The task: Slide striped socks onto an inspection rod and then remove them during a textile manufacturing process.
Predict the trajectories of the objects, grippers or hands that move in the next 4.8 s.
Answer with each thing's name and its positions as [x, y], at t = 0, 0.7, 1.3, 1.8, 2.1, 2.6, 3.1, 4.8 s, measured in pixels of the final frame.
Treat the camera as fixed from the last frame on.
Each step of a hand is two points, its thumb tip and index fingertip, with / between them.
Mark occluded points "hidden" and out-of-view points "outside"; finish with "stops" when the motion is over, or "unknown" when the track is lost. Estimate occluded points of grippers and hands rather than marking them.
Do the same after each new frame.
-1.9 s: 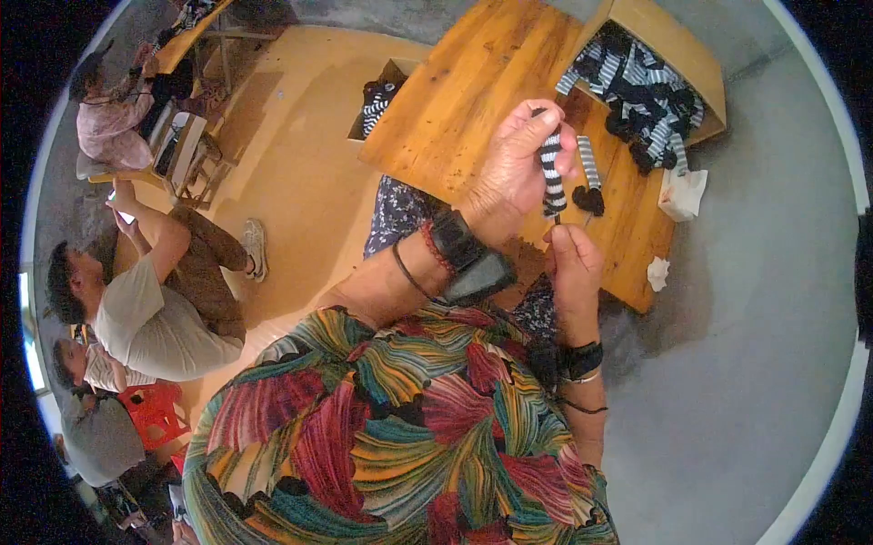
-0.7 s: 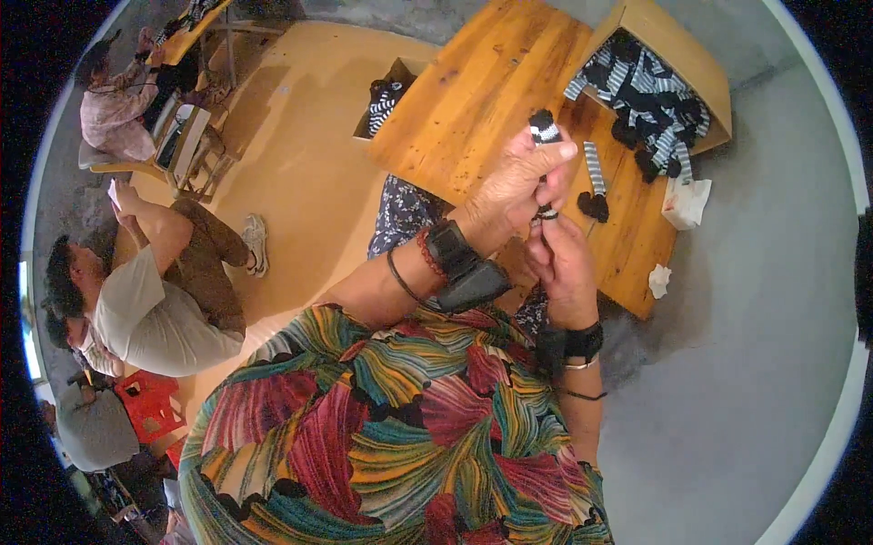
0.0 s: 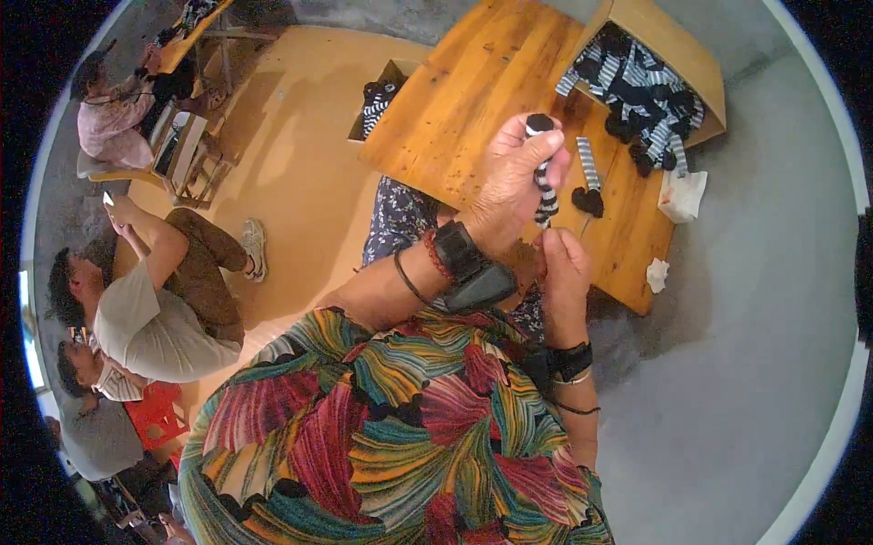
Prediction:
black and white striped sock: [543, 174] [558, 162] [541, 140] [538, 162] [541, 166] [538, 168] [532, 173] [536, 149]
left hand: [555, 135]/[554, 126] [553, 145]/[572, 147] [542, 144]/[542, 152] [511, 120]/[554, 132] [512, 117]/[547, 124] [538, 141]/[544, 146] [525, 107]/[540, 119] [569, 167]/[559, 121]
right hand: [552, 231]/[540, 246] [564, 215]/[549, 228] [548, 218]/[535, 236] [555, 214]/[540, 231] [556, 225]/[542, 242] [549, 219]/[535, 235] [547, 225]/[533, 245] [541, 226]/[527, 234]

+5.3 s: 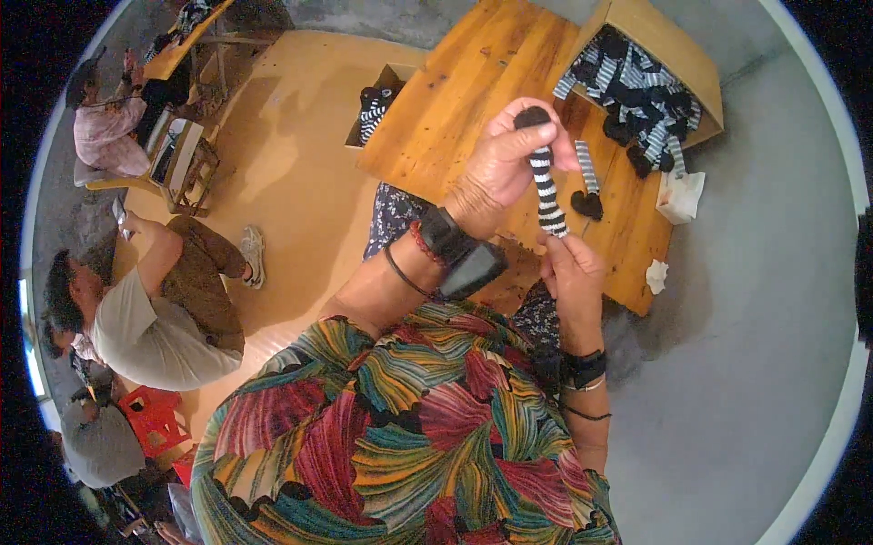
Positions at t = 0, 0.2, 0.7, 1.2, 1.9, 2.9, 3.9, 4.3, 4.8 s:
black and white striped sock: [543, 174] [544, 186] [554, 174] [549, 179] [566, 187] [567, 181] [568, 204] [577, 161] [570, 179]
left hand: [548, 122]/[555, 120] [562, 149]/[565, 132] [537, 118]/[556, 115] [559, 144]/[552, 118] [549, 135]/[568, 133] [559, 154]/[555, 141] [609, 177]/[617, 148] [605, 174]/[605, 147] [584, 135]/[599, 131]
right hand: [551, 238]/[544, 250] [547, 233]/[538, 246] [560, 231]/[557, 242] [548, 230]/[538, 236] [570, 245]/[563, 248] [557, 233]/[545, 239] [581, 250]/[570, 263] [572, 233]/[559, 249] [581, 247]/[571, 262]

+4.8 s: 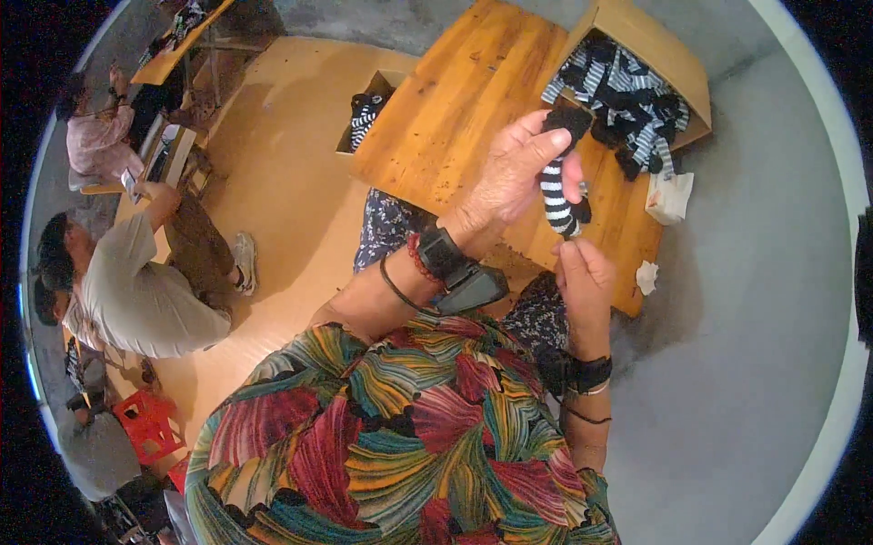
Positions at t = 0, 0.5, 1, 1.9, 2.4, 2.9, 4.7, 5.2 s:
black and white striped sock: [552, 176] [550, 150] [537, 154] [546, 176] [550, 179] [545, 181] [554, 188] [555, 170]
left hand: [565, 130]/[580, 127] [575, 173]/[580, 168] [536, 113]/[547, 114] [552, 115]/[567, 119] [547, 129]/[568, 132] [539, 115]/[551, 117] [558, 124]/[566, 139] [557, 130]/[570, 145]
right hand: [565, 245]/[555, 260] [546, 229]/[537, 247] [545, 243]/[534, 246] [554, 241]/[545, 250] [550, 249]/[536, 260] [570, 248]/[569, 259] [571, 247]/[569, 259] [559, 234]/[546, 249]

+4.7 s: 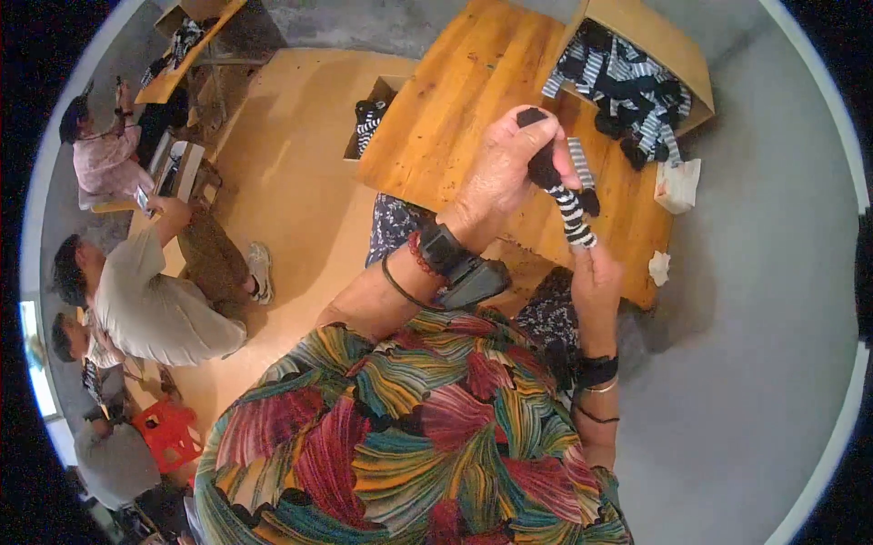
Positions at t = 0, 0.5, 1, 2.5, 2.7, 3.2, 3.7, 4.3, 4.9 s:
black and white striped sock: [555, 184] [555, 166] [539, 168] [541, 181] [541, 171] [542, 170] [558, 192] [556, 182] [567, 182]
left hand: [553, 120]/[563, 134] [552, 125]/[567, 140] [518, 115]/[518, 114] [538, 135]/[548, 140] [526, 120]/[535, 124] [540, 137]/[548, 142] [549, 143]/[572, 162] [548, 135]/[552, 145] [566, 138]/[570, 163]
right hand: [577, 242]/[576, 254] [564, 230]/[551, 246] [559, 254]/[545, 270] [548, 247]/[539, 266] [556, 239]/[551, 252] [554, 239]/[545, 255] [540, 254]/[535, 272] [571, 248]/[564, 261] [568, 249]/[559, 265]

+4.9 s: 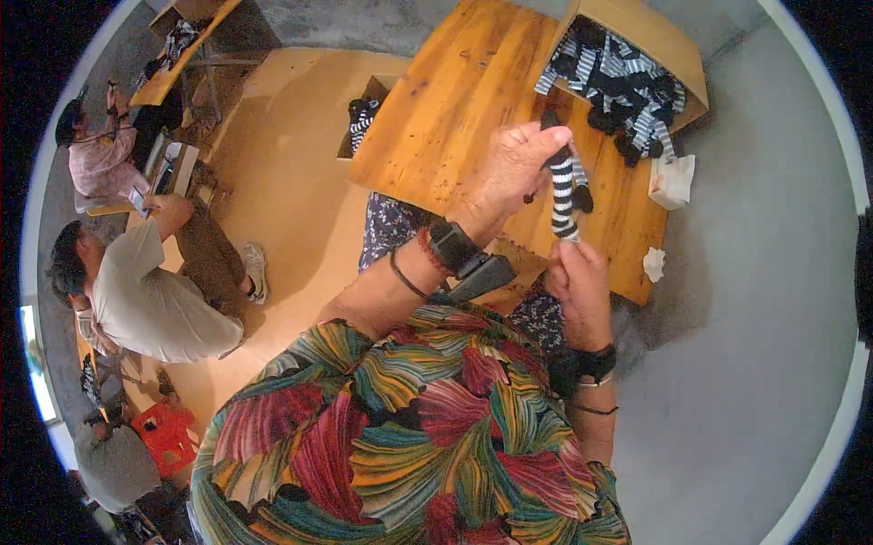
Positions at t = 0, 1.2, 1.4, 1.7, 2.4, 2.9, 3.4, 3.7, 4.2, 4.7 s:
black and white striped sock: [561, 173] [539, 164] [541, 172] [545, 172] [553, 177] [532, 174] [543, 176] [538, 182] [536, 174] [528, 174]
left hand: [558, 128]/[563, 154] [540, 129]/[553, 144] [525, 117]/[538, 125] [531, 116]/[539, 141] [531, 124]/[538, 135] [524, 116]/[544, 128] [528, 119]/[538, 130] [532, 126]/[551, 143] [503, 104]/[528, 130] [520, 122]/[527, 140]
right hand: [564, 241]/[555, 258] [539, 233]/[532, 250] [561, 238]/[554, 252] [573, 234]/[578, 246] [580, 238]/[583, 253] [548, 245]/[540, 268] [567, 243]/[567, 264] [541, 244]/[535, 262] [570, 240]/[570, 250] [544, 234]/[537, 253]

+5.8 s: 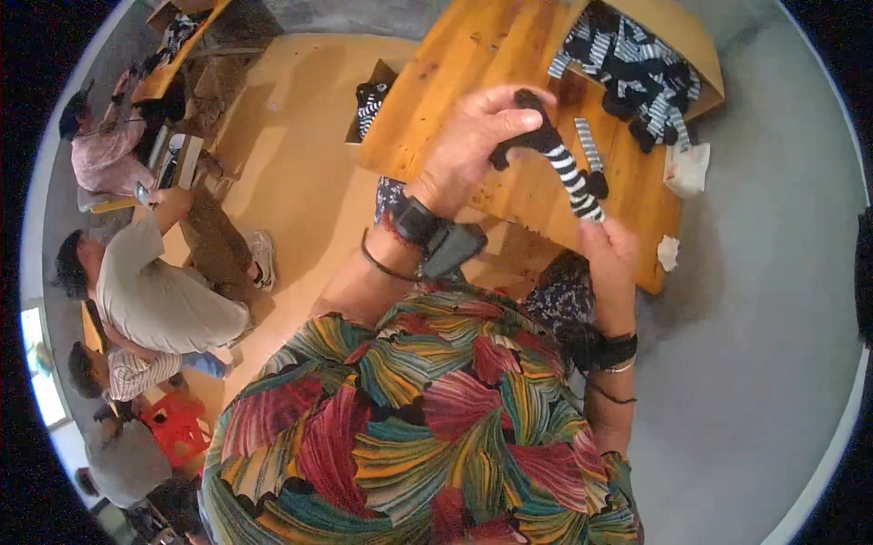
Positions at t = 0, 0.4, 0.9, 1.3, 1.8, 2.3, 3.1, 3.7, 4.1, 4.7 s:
black and white striped sock: [558, 155] [551, 179] [537, 192] [544, 196] [551, 193] [545, 191] [537, 175] [564, 189] [557, 192] [553, 194]
left hand: [539, 113]/[550, 107] [500, 104]/[542, 149] [527, 156]/[526, 154] [528, 172]/[527, 160] [525, 130]/[539, 129] [539, 124]/[553, 143] [528, 108]/[544, 126] [549, 172]/[563, 168] [541, 129]/[559, 124] [550, 120]/[565, 139]
right hand: [586, 221]/[582, 233] [595, 237]/[603, 247] [587, 247]/[592, 250] [559, 250]/[555, 263] [574, 245]/[571, 256] [549, 244]/[545, 258] [550, 232]/[540, 245] [565, 245]/[552, 260] [564, 252]/[555, 265] [545, 247]/[536, 262]

